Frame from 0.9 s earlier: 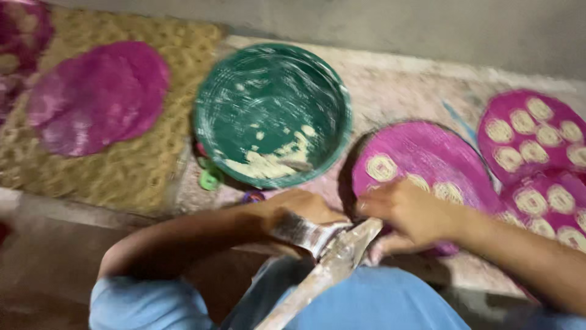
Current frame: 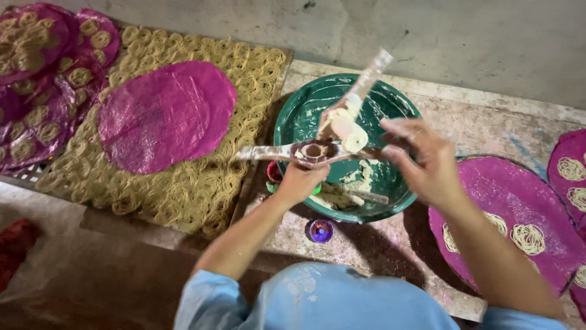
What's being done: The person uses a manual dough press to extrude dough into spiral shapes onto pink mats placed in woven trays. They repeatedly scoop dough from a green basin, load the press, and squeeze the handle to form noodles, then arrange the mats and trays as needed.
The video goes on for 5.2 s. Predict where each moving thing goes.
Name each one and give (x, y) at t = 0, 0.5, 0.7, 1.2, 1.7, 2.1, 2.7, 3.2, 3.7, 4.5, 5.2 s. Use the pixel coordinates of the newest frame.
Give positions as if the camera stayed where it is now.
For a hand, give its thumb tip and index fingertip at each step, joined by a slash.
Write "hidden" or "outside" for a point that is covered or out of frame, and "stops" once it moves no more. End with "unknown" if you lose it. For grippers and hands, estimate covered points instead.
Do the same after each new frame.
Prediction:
wooden dough press: (325, 142) (313, 141) (318, 148) (306, 158) (315, 166) (300, 148) (335, 163) (324, 142) (317, 139) (320, 137) (293, 109)
dough-covered spatula: (364, 195) (362, 192) (361, 191) (359, 187) (355, 206) (362, 201) (347, 175) (337, 157) (369, 156) (343, 158) (344, 175)
left hand: (329, 167)/(328, 160) (323, 153)/(311, 134) (327, 162)/(322, 143) (319, 164)/(307, 142) (325, 167)/(310, 143) (320, 155)/(303, 129) (346, 188)/(349, 155) (325, 166)/(324, 149) (325, 162)/(317, 136) (330, 152)/(320, 124) (308, 135)/(305, 123)
right hand: (386, 150)/(384, 122) (350, 156)/(345, 146) (346, 172)/(322, 163) (384, 196)/(371, 190) (379, 220)/(380, 220) (371, 208)/(366, 199) (370, 179)/(361, 173) (379, 170)/(364, 148) (422, 162)/(403, 149) (355, 183)/(349, 159) (373, 204)/(370, 198)

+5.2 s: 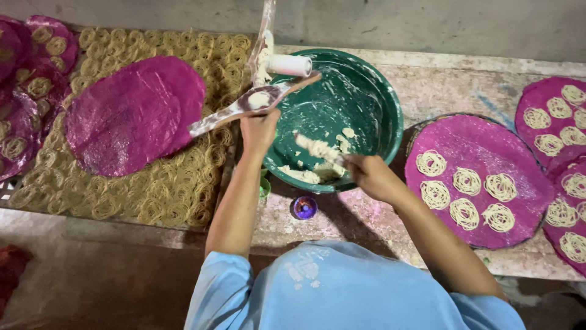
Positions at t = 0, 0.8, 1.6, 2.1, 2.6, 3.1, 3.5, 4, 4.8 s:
wooden dough press: (261, 90) (454, 247) (572, 240) (510, 204) (484, 217) (567, 215) (563, 214) (512, 218) (491, 178)
dough-covered spatula: (320, 150) (336, 156) stops
round woven tray with pink mat: (476, 181) (476, 181) (442, 183) (437, 176) (475, 169) (452, 172) (473, 180) (509, 171) (509, 171)
left hand: (279, 114)/(276, 103) (444, 258)/(452, 239) (416, 132)/(421, 124) (401, 212)/(382, 193) (410, 137)/(444, 138) (405, 169)/(399, 158) (416, 170)/(411, 152) (468, 146)/(503, 131) (440, 117)/(452, 122)
right hand: (351, 173)/(348, 168) (496, 269)/(517, 243) (538, 294)/(534, 257) (518, 265)/(507, 251) (566, 246)/(503, 241) outside/(539, 240) outside/(552, 234) (560, 240)/(505, 254) (527, 205)/(512, 229)

